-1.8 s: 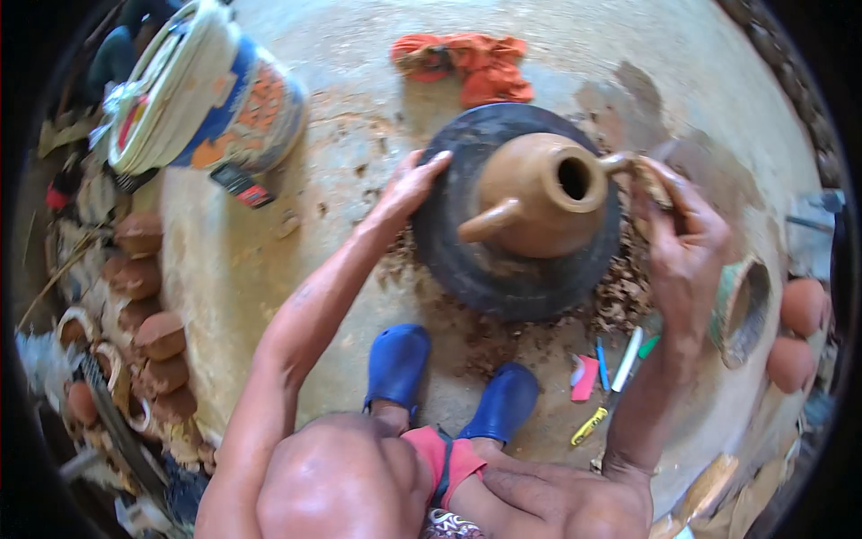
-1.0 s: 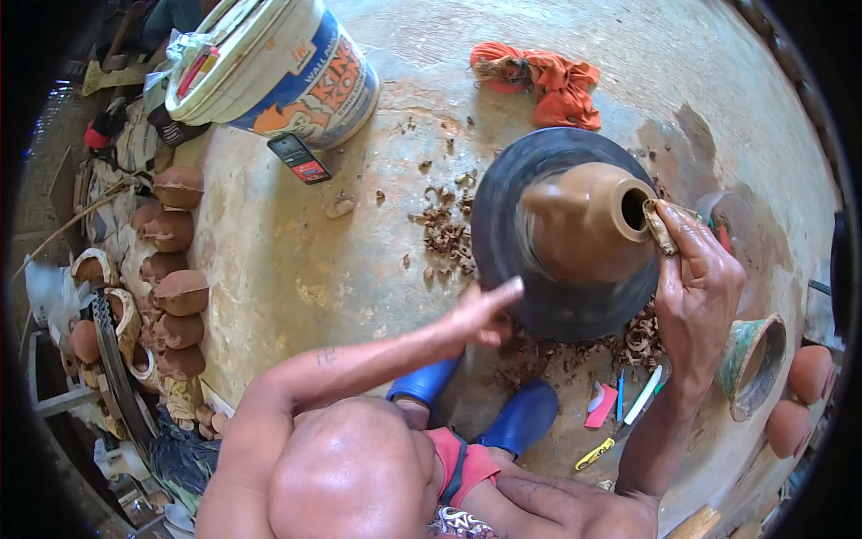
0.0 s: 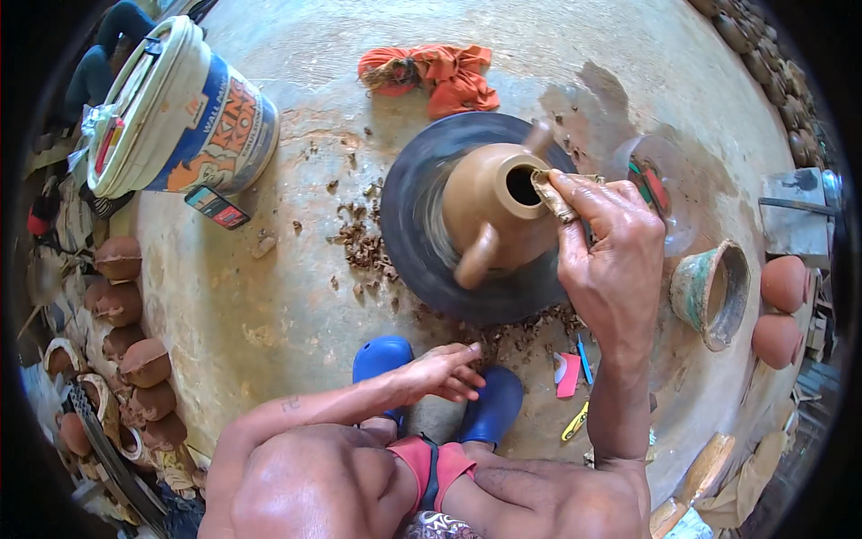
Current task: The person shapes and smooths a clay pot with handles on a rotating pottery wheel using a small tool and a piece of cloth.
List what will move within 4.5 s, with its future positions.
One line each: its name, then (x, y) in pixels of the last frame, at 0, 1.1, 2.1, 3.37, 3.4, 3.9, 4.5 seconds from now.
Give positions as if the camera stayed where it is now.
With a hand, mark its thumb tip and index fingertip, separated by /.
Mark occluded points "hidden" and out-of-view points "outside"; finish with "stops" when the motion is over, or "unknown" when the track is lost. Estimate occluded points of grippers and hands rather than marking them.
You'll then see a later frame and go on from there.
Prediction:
brown clay pot with two handles: (501, 205) (502, 200) (500, 194) (500, 199) (499, 199) (497, 200) (513, 191)
small clay-stained cloth: (554, 195) (594, 357) stops
left hand: (467, 329)/(472, 350) (393, 164)/(400, 170) (397, 231)/(390, 233) (394, 176)/(371, 174) (394, 176)/(371, 175) (395, 174)/(371, 173) (400, 174)/(374, 174)
right hand: (571, 215)/(556, 173) (617, 338)/(625, 323) (507, 203)/(536, 194) (601, 200)/(580, 164) (603, 198)/(584, 163) (594, 174)/(580, 164) (548, 186)/(541, 161)

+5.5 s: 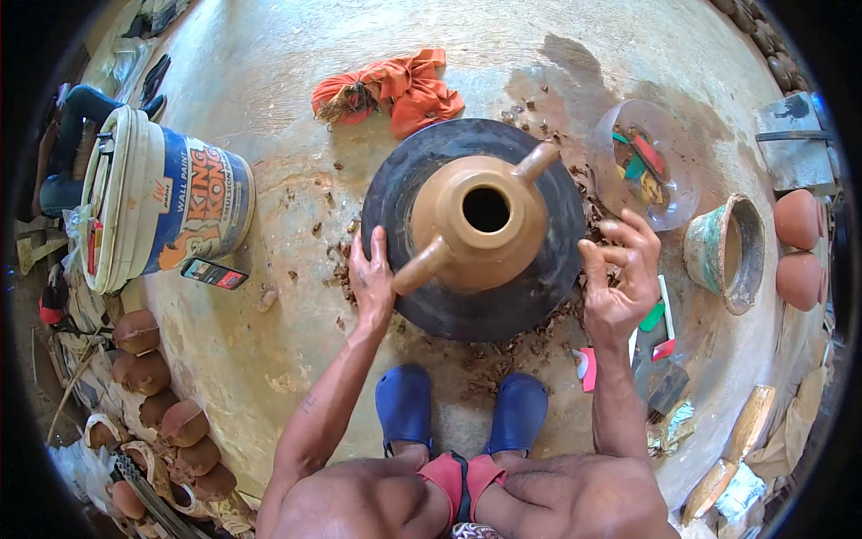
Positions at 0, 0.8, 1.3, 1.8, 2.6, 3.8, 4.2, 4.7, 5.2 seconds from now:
left hand: (381, 228)/(366, 226) (373, 227)/(370, 226) (391, 271)/(391, 263) (394, 279)/(389, 270) (393, 281)/(388, 271) (385, 271)/(386, 272) (384, 267)/(383, 266) (365, 194)/(370, 200) (358, 215)/(354, 213)
right hand: (585, 249)/(589, 236) (550, 263)/(553, 244) (549, 226)/(597, 190) (601, 203)/(600, 200) (577, 237)/(579, 227) (627, 285)/(629, 289) (612, 304)/(617, 299) (625, 252)/(625, 259) (616, 285)/(615, 286)

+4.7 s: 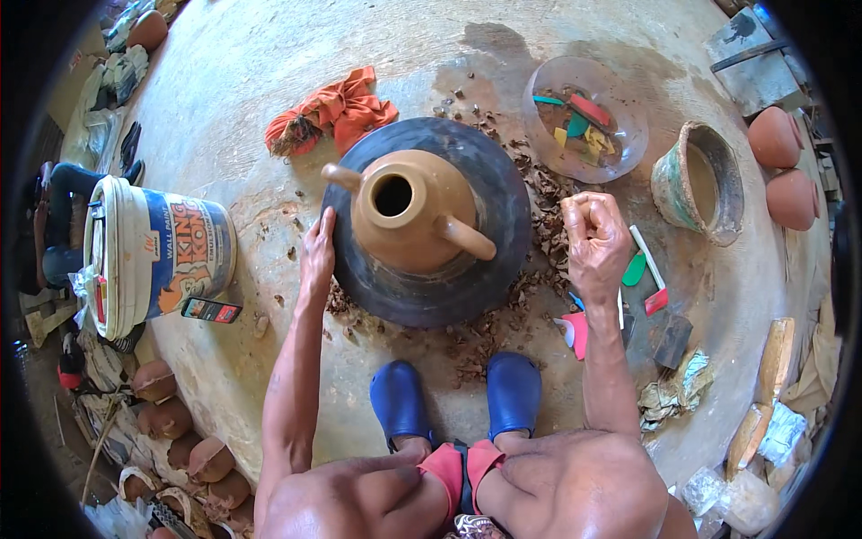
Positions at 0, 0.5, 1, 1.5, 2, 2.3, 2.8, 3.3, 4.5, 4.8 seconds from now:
left hand: (329, 211)/(338, 217) (328, 231)/(328, 231) (332, 244)/(330, 244) (335, 252)/(325, 253) (334, 253)/(326, 255) (334, 253)/(326, 256) (336, 253)/(330, 251) (337, 253)/(329, 254) (350, 268)/(343, 269) (380, 292)/(373, 285)
right hand: (572, 206)/(576, 214) (578, 244)/(579, 245) (582, 278)/(589, 263) (586, 267)/(589, 258) (585, 239)/(590, 230) (586, 239)/(590, 230) (588, 237)/(590, 233) (593, 231)/(597, 226) (588, 244)/(586, 220) (470, 277)/(470, 201)

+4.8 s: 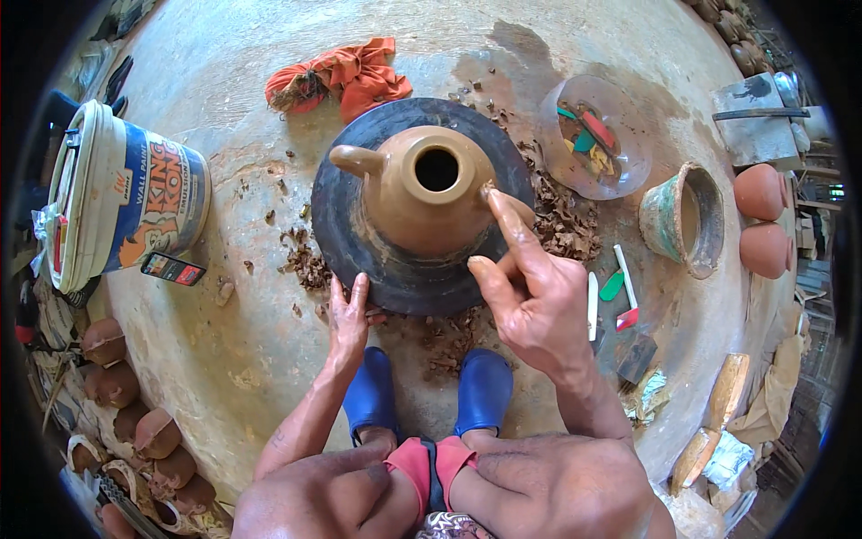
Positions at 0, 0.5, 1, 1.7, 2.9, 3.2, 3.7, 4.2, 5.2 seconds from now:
left hand: (358, 273)/(348, 265) (371, 280)/(357, 270) (373, 281)/(356, 270) (373, 282)/(362, 274) (375, 286)/(362, 277) (377, 288)/(366, 280) (328, 225)/(318, 218) (327, 193)/(319, 193) (324, 195)/(318, 193)
right hand: (480, 270)/(497, 193) (460, 263)/(482, 195) (464, 248)/(487, 187) (495, 217)/(513, 177) (484, 246)/(512, 192) (428, 260)/(472, 193) (504, 300)/(480, 232) (454, 320)/(431, 237) (463, 313)/(432, 247)

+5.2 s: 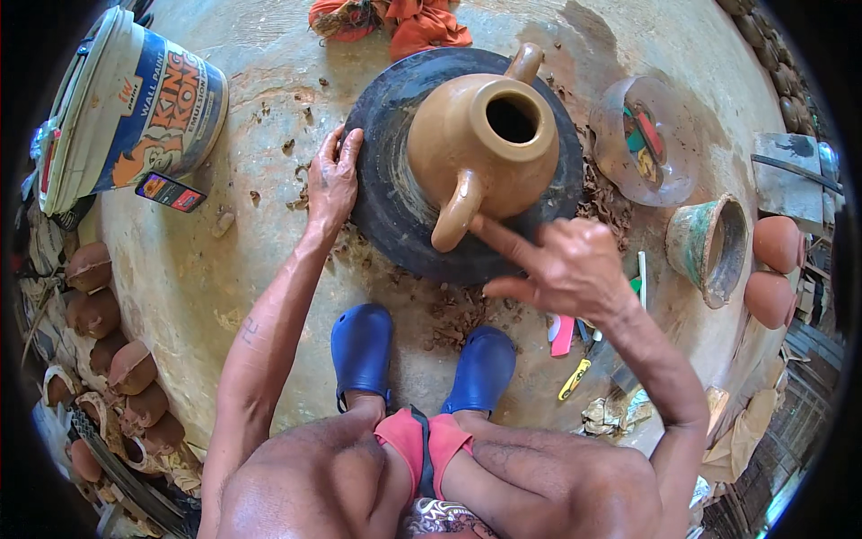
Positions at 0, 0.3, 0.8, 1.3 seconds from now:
right hand: (496, 288)/(481, 209) (482, 278)/(486, 176) (495, 285)/(506, 216) (495, 329)/(465, 239)

